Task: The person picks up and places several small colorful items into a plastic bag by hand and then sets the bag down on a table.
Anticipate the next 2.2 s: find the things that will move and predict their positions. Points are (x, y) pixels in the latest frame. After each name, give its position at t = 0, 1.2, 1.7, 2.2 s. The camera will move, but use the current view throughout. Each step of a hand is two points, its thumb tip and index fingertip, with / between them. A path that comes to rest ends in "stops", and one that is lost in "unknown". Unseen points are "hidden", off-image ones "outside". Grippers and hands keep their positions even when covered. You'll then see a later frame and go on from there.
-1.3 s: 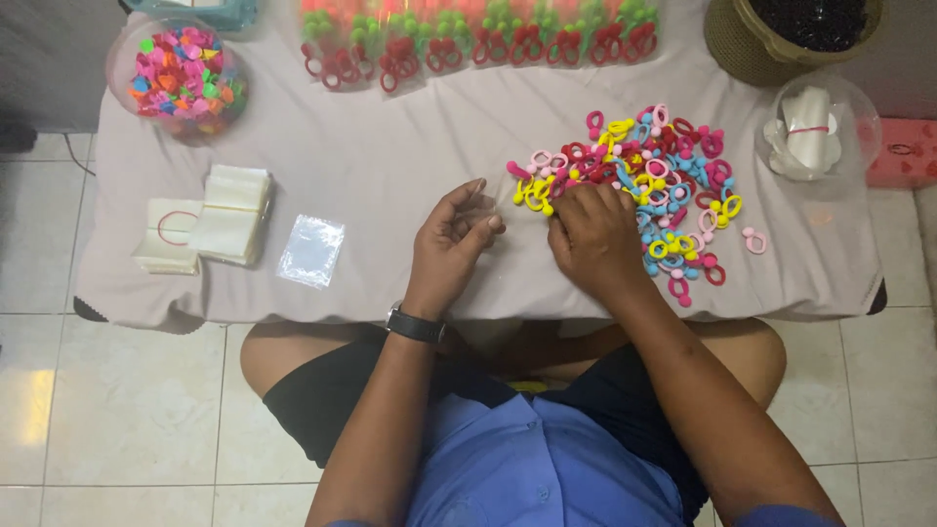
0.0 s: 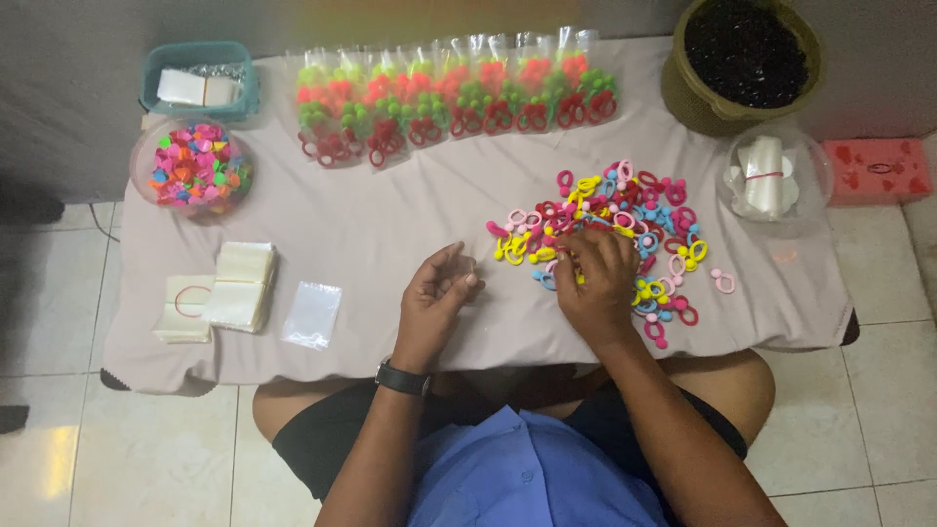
small clear plastic bag: (471, 261) (491, 260) (487, 267) (487, 281)
left hand: (474, 279)/(461, 245) (483, 286)/(464, 244) (492, 291)/(480, 250) (334, 349)/(338, 343)
right hand: (564, 252)/(560, 243) (511, 280)/(518, 235) (492, 281)/(492, 272) (497, 281)/(495, 288)

